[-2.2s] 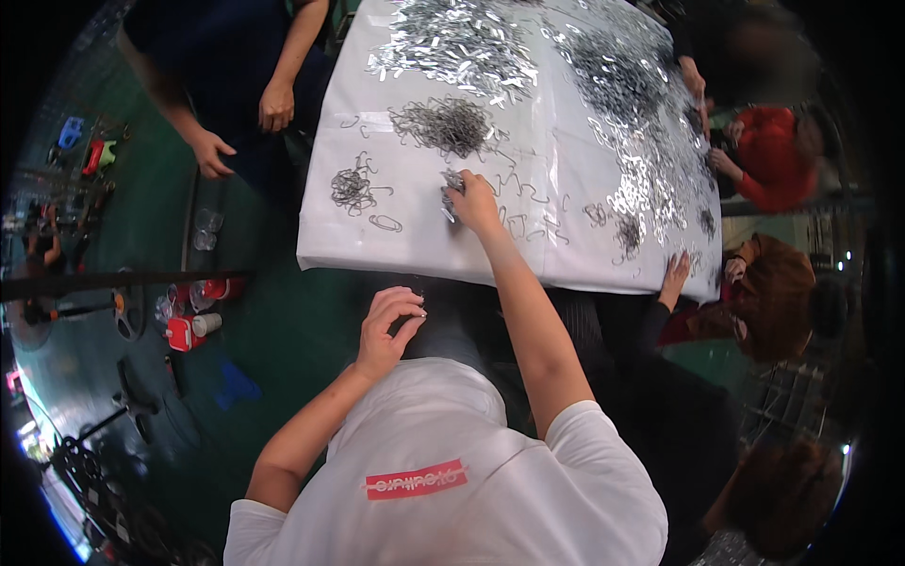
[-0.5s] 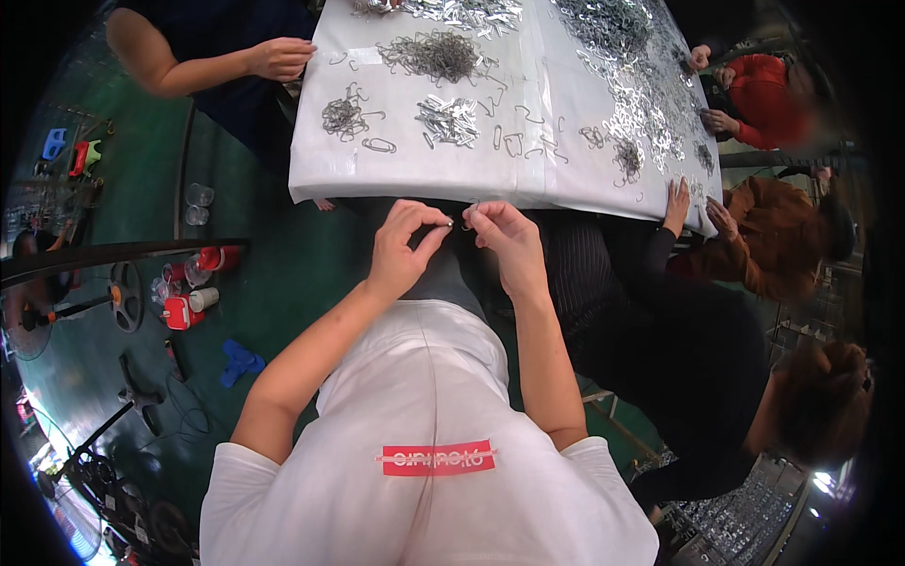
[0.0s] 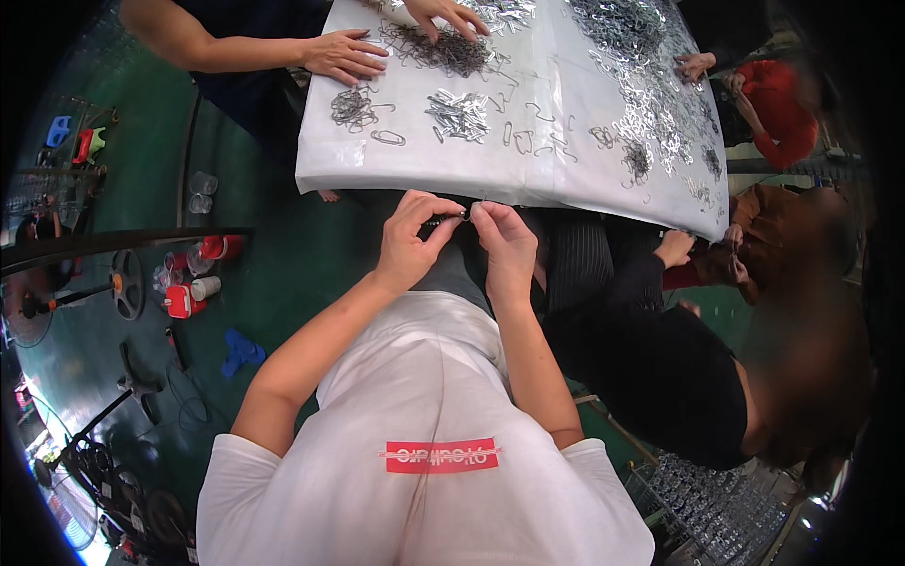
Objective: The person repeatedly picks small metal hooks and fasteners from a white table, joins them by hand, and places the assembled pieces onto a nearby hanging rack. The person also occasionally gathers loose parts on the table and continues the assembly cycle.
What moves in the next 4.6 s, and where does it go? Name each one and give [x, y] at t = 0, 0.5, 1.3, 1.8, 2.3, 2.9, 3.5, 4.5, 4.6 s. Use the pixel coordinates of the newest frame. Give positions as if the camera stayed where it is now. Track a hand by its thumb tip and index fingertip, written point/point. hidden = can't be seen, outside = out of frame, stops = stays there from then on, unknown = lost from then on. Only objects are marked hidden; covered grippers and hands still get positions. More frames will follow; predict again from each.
chain of metal hooks and clips: [452, 218] [470, 206] [459, 210] [455, 209] [459, 216] [464, 211] [465, 209] [474, 206] [474, 205]
left hand: [450, 221]/[455, 208] [433, 149]/[433, 135] [447, 155]/[441, 156] [435, 148]/[432, 146] [451, 145]/[446, 146] [434, 147]/[427, 140] [455, 167]/[454, 164] [469, 211]/[470, 201] [469, 209]/[470, 200]
right hand: [477, 210]/[476, 206] [482, 215]/[484, 214] [467, 214]/[469, 211] [460, 210]/[461, 207] [466, 215]/[469, 212] [475, 209]/[476, 206] [472, 209]/[473, 206] [533, 146]/[535, 142] [532, 142]/[533, 138]

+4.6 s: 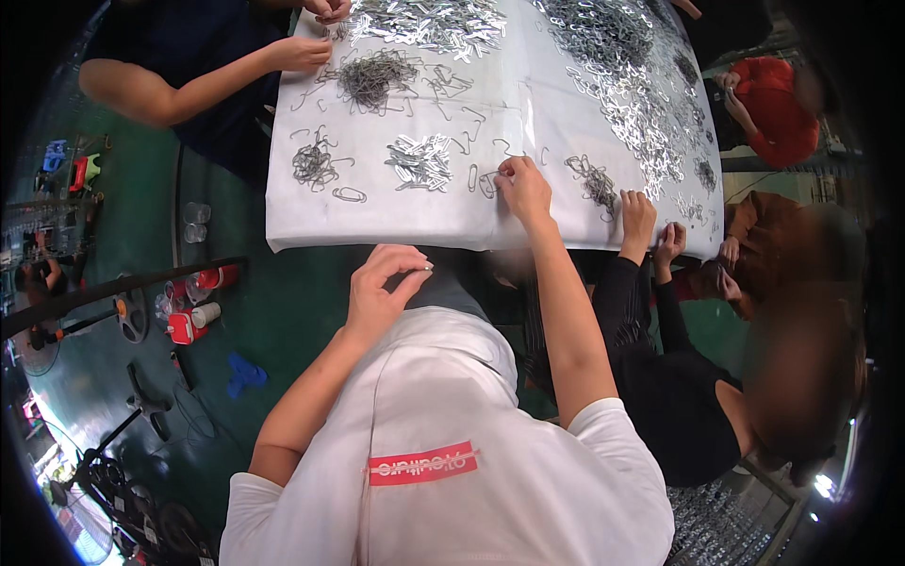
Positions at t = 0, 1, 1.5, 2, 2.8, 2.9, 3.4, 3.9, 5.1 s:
chain of metal hooks and clips: [428, 267] [417, 261] [429, 254] [450, 255] [425, 260] [424, 263] [402, 283] [425, 282] [354, 450]
left hand: [424, 271]/[424, 263] [416, 267]/[417, 257] [427, 263]/[432, 245] [406, 182]/[401, 176] [425, 250]/[424, 242] [420, 255]/[421, 247] [399, 288]/[399, 279] [423, 290]/[425, 279] [350, 432]/[371, 440]
right hand: [503, 174]/[505, 169] [455, 248]/[452, 237] [445, 252]/[449, 248] [453, 259]/[460, 261] [427, 265]/[433, 260] [423, 268]/[430, 263] [467, 194]/[473, 192] [476, 172]/[471, 177] [353, 467]/[357, 472]

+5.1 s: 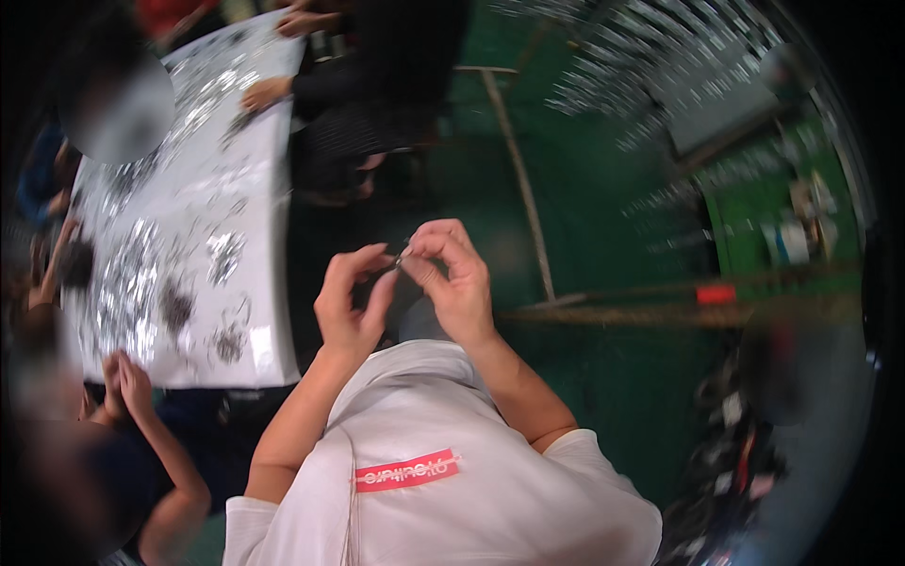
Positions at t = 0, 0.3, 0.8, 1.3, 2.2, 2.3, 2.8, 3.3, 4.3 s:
chain of metal hooks and clips: [392, 263] [560, 351] [721, 383] [768, 315] [790, 204] [787, 202] [791, 215] hidden hidden
left hand: [388, 274]/[379, 247] [451, 275]/[459, 260] [584, 237]/[590, 226] [601, 235]/[605, 226] [564, 273]/[568, 265] [561, 275]/[564, 266] [560, 277]/[562, 267] [539, 278]/[541, 268] [518, 316]/[521, 307]
right hand: [406, 261]/[412, 256] [572, 360]/[585, 357] [739, 381]/[742, 377] [798, 297]/[795, 292] unknown

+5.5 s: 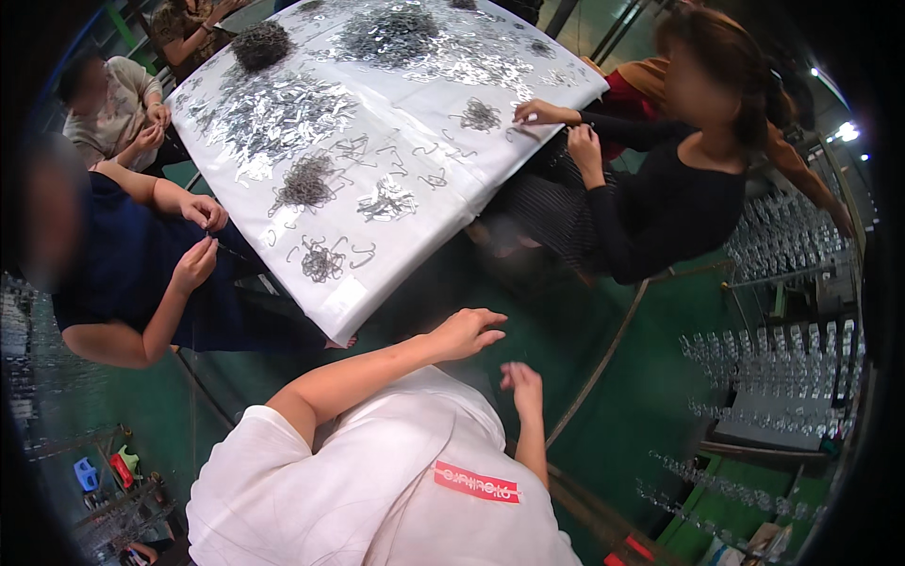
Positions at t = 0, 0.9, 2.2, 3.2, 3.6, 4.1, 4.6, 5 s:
chain of metal hooks and clips: hidden hidden [361, 188] [395, 165] [407, 131] [414, 136] [397, 148] [376, 145]
left hand: [499, 333]/[506, 320] [392, 192]/[385, 192] [364, 191]/[359, 189] [395, 176]/[390, 164] [382, 180]/[372, 176] [382, 180]/[377, 177] [393, 142]/[386, 139] [377, 151]/[371, 147]
right hand: [509, 372]/[500, 376] [436, 190]/[443, 197] [406, 170]/[408, 171] [398, 156]/[398, 155] [410, 132]/[410, 126] [415, 136]/[416, 134] [402, 157]/[402, 153] [395, 149]/[395, 150]

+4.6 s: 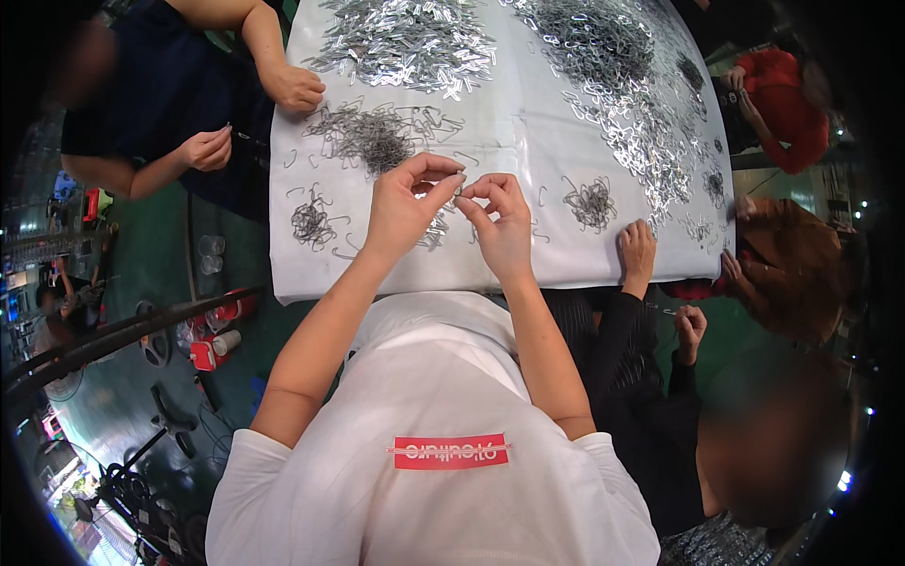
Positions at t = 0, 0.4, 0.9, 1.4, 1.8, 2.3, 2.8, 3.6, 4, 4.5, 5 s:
chain of metal hooks and clips: [460, 188] [437, 169] [426, 176] [448, 184] [457, 184] [475, 181] [482, 180] [473, 166] [462, 160] [427, 147] [438, 167]
left hand: [458, 181]/[456, 169] [432, 178]/[431, 166] [419, 187]/[420, 172] [438, 194]/[438, 172] [447, 195]/[443, 169] [422, 202]/[416, 194] [433, 189]/[429, 186] [471, 150]/[471, 141] [464, 154]/[462, 143] [425, 152]/[427, 140] [434, 176]/[437, 161]
right hand: [459, 200]/[463, 195] [484, 160]/[484, 159] [448, 166]/[447, 165] [458, 181]/[457, 179] [462, 186]/[469, 180] [478, 184]/[490, 177] [479, 187]/[487, 181] [464, 185]/[472, 180] [512, 189]/[517, 187] [465, 216]/[471, 214] [458, 166]/[458, 163]

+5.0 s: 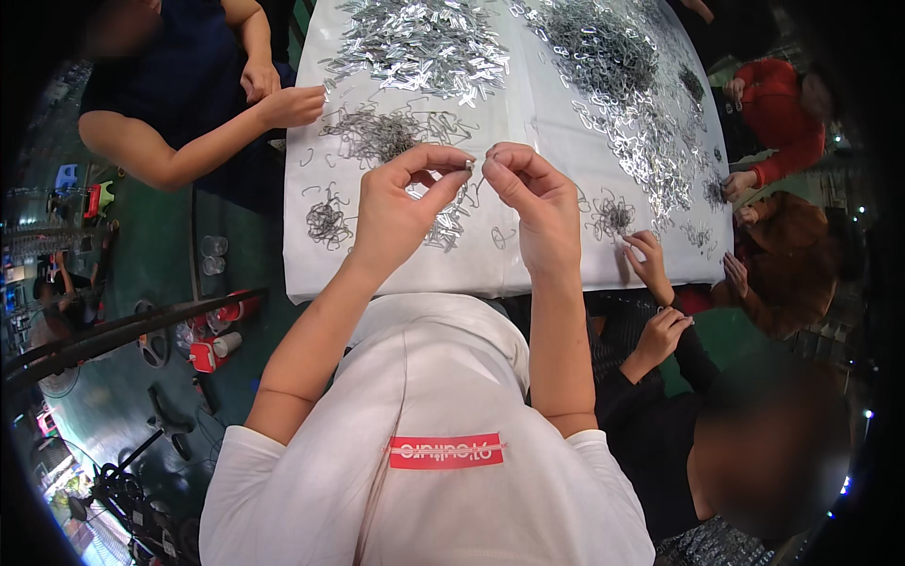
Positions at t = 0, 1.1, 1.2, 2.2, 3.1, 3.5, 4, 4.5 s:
chain of metal hooks and clips: [468, 167] [509, 175] [509, 175] [502, 162] [470, 144] [390, 182] [371, 284] [395, 357]
left hand: [463, 175]/[467, 162] [429, 203]/[423, 194] [429, 204]/[424, 196] [500, 152]/[501, 142] [459, 147]/[461, 132] [344, 171]/[345, 150] [344, 287]/[344, 269] [371, 364]/[372, 355]
right hand: [489, 167]/[488, 164] [513, 176]/[527, 164] [512, 175]/[528, 164] [493, 180]/[502, 173] [551, 182]/[554, 170] [513, 231]/[511, 226] [521, 220]/[522, 217] [483, 180]/[483, 172]

